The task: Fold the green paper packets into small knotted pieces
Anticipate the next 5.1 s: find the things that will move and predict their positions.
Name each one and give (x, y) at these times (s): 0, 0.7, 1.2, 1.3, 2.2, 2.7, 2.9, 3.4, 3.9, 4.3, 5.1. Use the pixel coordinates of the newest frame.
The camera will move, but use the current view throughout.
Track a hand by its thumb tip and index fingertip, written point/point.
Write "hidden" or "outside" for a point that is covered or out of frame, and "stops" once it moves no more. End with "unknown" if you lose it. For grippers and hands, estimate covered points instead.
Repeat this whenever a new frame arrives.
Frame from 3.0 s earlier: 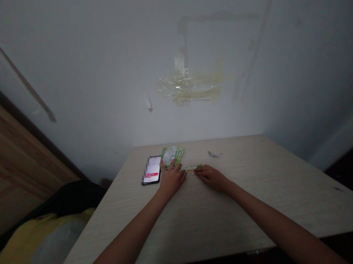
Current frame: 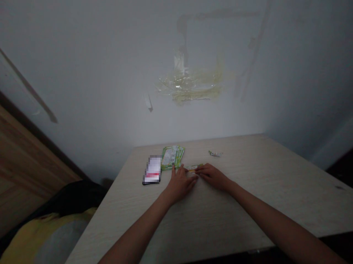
left hand: (195, 182)/(198, 177) (194, 181)/(197, 177) (193, 179)/(195, 175) (193, 179)/(195, 175) (186, 172)/(188, 170) (190, 176)/(189, 171) (190, 176)/(190, 173) (190, 175)/(191, 174) (195, 179)/(197, 176) stops

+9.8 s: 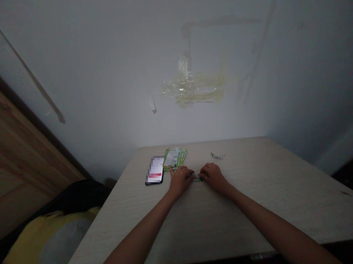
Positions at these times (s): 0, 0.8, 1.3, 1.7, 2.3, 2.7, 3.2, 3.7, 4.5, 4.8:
right hand: (199, 174)/(201, 174) (199, 174)/(201, 173) (202, 172)/(200, 171) (200, 177)/(196, 176) (201, 178)/(195, 176) (201, 178)/(195, 176) (200, 175)/(197, 172) (201, 171)/(198, 167) (201, 174)/(198, 171) (200, 176)/(195, 173)

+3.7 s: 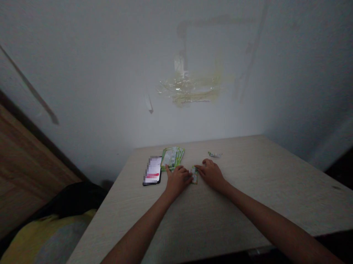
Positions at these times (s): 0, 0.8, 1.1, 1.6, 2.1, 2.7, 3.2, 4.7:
right hand: (199, 170)/(195, 166) (199, 173)/(195, 171) (198, 175)/(193, 172) (198, 174)/(193, 171) (198, 176)/(194, 175) (200, 181)/(196, 183) (200, 186)/(197, 188) (198, 178)/(194, 176)

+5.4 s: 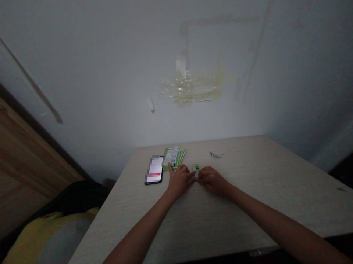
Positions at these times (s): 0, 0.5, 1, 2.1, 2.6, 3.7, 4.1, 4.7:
right hand: (201, 182)/(198, 187) (201, 178)/(197, 179) (200, 179)/(197, 179) (197, 169)/(195, 166) (198, 168)/(194, 164) (198, 174)/(196, 174) (199, 175)/(197, 176) (200, 183)/(197, 185)

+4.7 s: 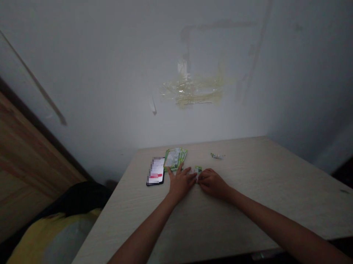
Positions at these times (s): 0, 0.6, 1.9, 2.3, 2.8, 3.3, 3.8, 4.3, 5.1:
left hand: (196, 180)/(198, 175) (195, 179)/(195, 173) (193, 179)/(195, 170) (191, 175)/(191, 163) (191, 174)/(192, 167) (191, 176)/(193, 173) (191, 177)/(194, 174) (195, 180)/(196, 173) (195, 180)/(196, 174)
right hand: (201, 184)/(198, 186) (200, 183)/(197, 184) (205, 169)/(203, 167) (207, 167)/(207, 167) (206, 173)/(203, 171) (203, 176)/(200, 176) (203, 176)/(198, 174) (204, 172)/(202, 171) (205, 174)/(203, 172)

